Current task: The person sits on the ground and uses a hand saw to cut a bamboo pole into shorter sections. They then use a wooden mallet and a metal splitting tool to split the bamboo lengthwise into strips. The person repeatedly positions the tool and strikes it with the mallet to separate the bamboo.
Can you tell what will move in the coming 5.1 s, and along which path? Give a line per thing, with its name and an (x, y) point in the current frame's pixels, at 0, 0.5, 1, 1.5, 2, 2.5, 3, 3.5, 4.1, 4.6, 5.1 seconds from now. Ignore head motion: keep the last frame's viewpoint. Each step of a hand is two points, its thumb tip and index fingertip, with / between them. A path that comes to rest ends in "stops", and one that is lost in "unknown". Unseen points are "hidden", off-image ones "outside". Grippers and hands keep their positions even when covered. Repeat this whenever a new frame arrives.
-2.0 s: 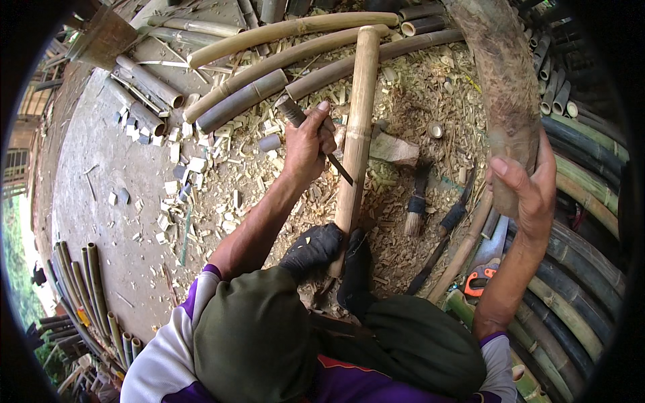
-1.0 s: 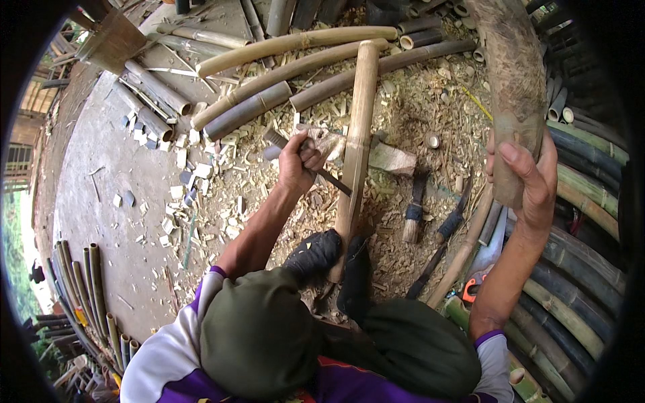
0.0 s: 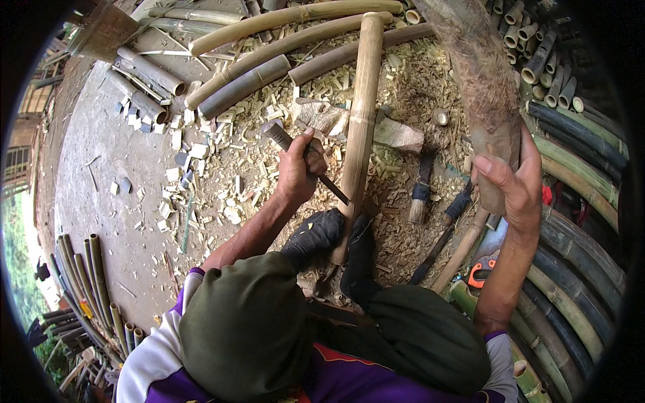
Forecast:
wooden log mallet: (486, 86) (360, 108) (369, 105) (473, 88) (445, 98) (382, 132) (417, 91) (452, 79) (467, 120) (398, 189) (417, 197)
metal chisel: (305, 161) (352, 161) (364, 160) (313, 176) (312, 185) (373, 193) (377, 190) (372, 186) (327, 188) (330, 183) (318, 164)
left hand: (309, 129)/(312, 147) (374, 136)/(371, 155) (385, 151)/(381, 162) (315, 141)/(323, 162) (316, 150)/(323, 171) (379, 171)/(374, 190) (381, 172)/(376, 191) (379, 172)/(375, 190) (329, 150)/(331, 166) (331, 157)/(325, 170) (327, 145)/(320, 157)
right hand: (484, 157)/(487, 106) (420, 148)/(425, 103) (412, 153)/(421, 97) (478, 149)/(477, 104) (456, 168)/(459, 115) (429, 179)/(435, 122) (455, 161)/(467, 103) (467, 158)/(477, 105) (460, 174)/(463, 144) (369, 224)/(386, 216) (358, 252)/(358, 244)

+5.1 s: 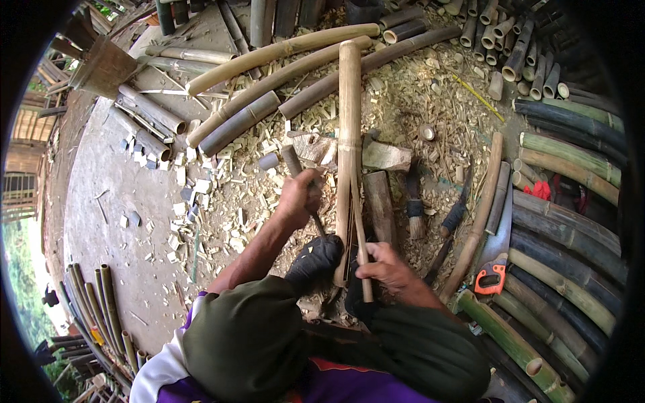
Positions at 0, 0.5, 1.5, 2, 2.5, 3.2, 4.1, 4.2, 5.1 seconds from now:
tan bamboo pole: (348, 163) (349, 181) (347, 181) (345, 182) (353, 177) (345, 182) (348, 186) stops
metal chisel: (304, 191) (294, 202) (299, 210) stops
thin bamboo strip: (360, 227) (345, 219) (353, 229) (352, 222) (364, 216) (362, 211) (384, 219) (392, 225) (428, 185)
left hand: (320, 173)/(314, 185) (295, 201)/(285, 189) (356, 204)/(357, 219) (353, 209)/(357, 225) (355, 214)/(347, 223) (365, 151)/(356, 159) (377, 157)/(374, 170) (353, 137)/(348, 143) (362, 26)/(367, 33)
right hand: (358, 271)/(358, 264) (329, 275)/(339, 282) (341, 298)/(342, 305) (369, 211)/(362, 231) (360, 172)/(351, 178) (360, 171)/(356, 172) (385, 200)/(375, 189) (394, 201)/(381, 195) (429, 183)/(407, 170)

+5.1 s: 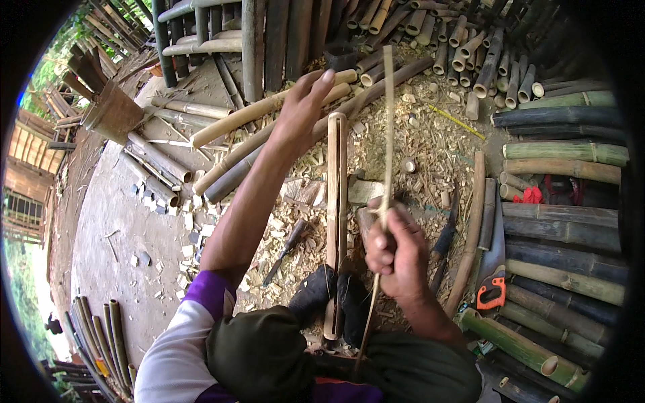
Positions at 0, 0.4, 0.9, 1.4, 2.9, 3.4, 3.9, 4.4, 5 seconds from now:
metal chisel: (285, 252) (285, 252) (285, 252) (291, 237) (278, 245) stops
curved knife with wrapped handle: (401, 227) (401, 227) (401, 227) (401, 227) (441, 226) (357, 249) (357, 251) (358, 209) (362, 148)
thin bamboo strip: (385, 210) (421, 124) (202, 151) (171, 143) stops
left hand: (328, 82)/(335, 85) (376, 273)/(379, 270) (210, 161)/(218, 160) (300, 244)/(290, 235) (341, 244)/(336, 237) (348, 240)/(339, 236) stops
right hand: (397, 210)/(377, 201) (436, 129)/(421, 109) (385, 229)/(378, 221) (382, 241)/(387, 235) (429, 235)/(438, 229) (366, 245)/(354, 240) (365, 247)/(351, 240) (364, 203)/(351, 197) (368, 141)/(356, 143)

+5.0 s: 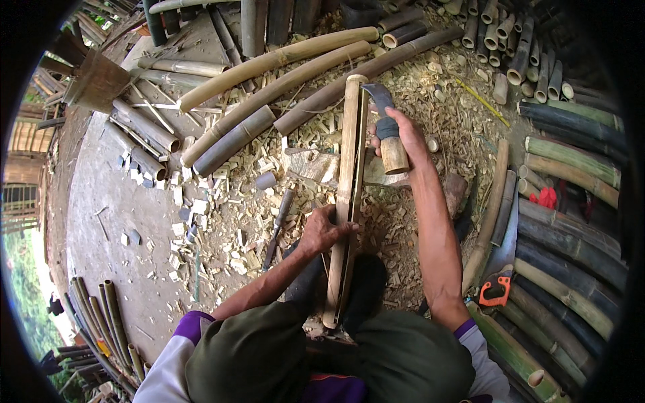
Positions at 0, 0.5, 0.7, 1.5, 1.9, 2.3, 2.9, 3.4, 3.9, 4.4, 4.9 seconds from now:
curved knife with wrapped handle: (386, 123) (373, 249) (367, 247) (362, 237) (361, 229) (362, 182) (388, 154) (371, 246) (372, 204) (399, 122) (376, 157)
right hand: (391, 113)/(376, 113) (366, 250)/(371, 224) (365, 255)/(370, 223) (354, 240)/(365, 214) (353, 234)/(364, 208) (355, 185)/(367, 163) (387, 139)/(378, 129) (371, 233)/(363, 223) (373, 189)/(366, 186) (402, 109)/(393, 106) (378, 140)/(369, 133)

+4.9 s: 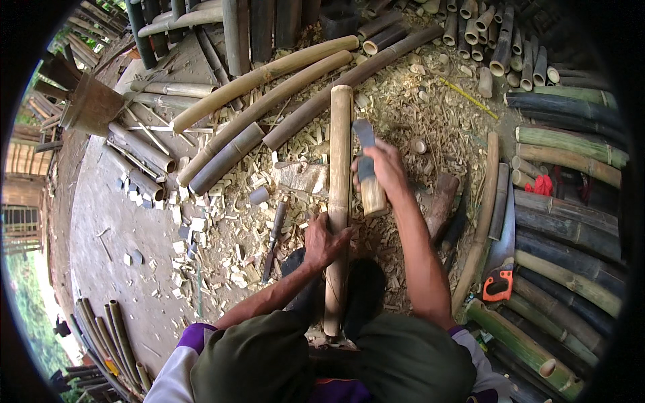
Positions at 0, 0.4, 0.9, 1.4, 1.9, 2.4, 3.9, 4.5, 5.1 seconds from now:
tan bamboo pole: (339, 210) (339, 209) (341, 210) (341, 210) (345, 207) (357, 73) (342, 188) stops
curved knife with wrapped handle: (367, 164) (378, 188) (360, 241) (356, 161) (389, 174) (500, 220) (365, 261) (364, 253) (359, 195)
left hand: (351, 230)/(331, 222) (342, 232)/(341, 225) (346, 231)/(345, 224) (347, 232)/(343, 226) (359, 222)/(334, 197) (345, 93)/(346, 66) (349, 242)/(342, 233) stops
right hand: (366, 147)/(358, 141) (377, 168)/(366, 166) (357, 235)/(357, 226) (353, 149)/(354, 144) (390, 150)/(379, 145) (515, 211)/(490, 195) (366, 248)/(356, 243) (364, 234)/(355, 232) (360, 176)/(350, 175)

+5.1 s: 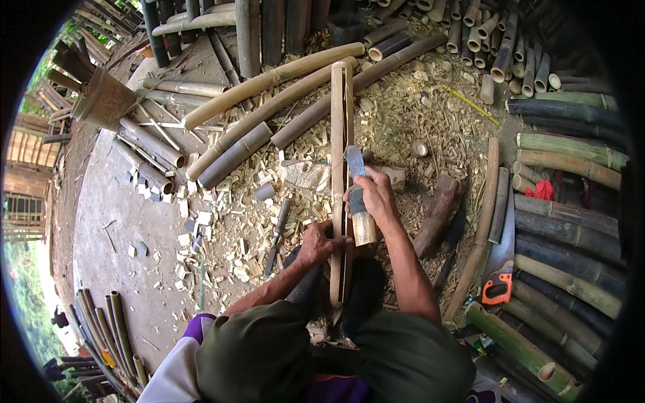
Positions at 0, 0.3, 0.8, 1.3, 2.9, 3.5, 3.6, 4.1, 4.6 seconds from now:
curved knife with wrapped handle: (358, 193) (369, 179) (365, 97) (366, 246) (355, 186) (358, 118) (366, 159) (366, 256) (363, 211)
right hand: (359, 175)/(350, 174) (369, 161)/(360, 159) (362, 82)/(355, 85) (368, 230)/(358, 230) (350, 169)/(356, 160) (359, 103)/(354, 100) (363, 138)/(354, 133) (367, 242)/(358, 233) (367, 194)/(358, 198)

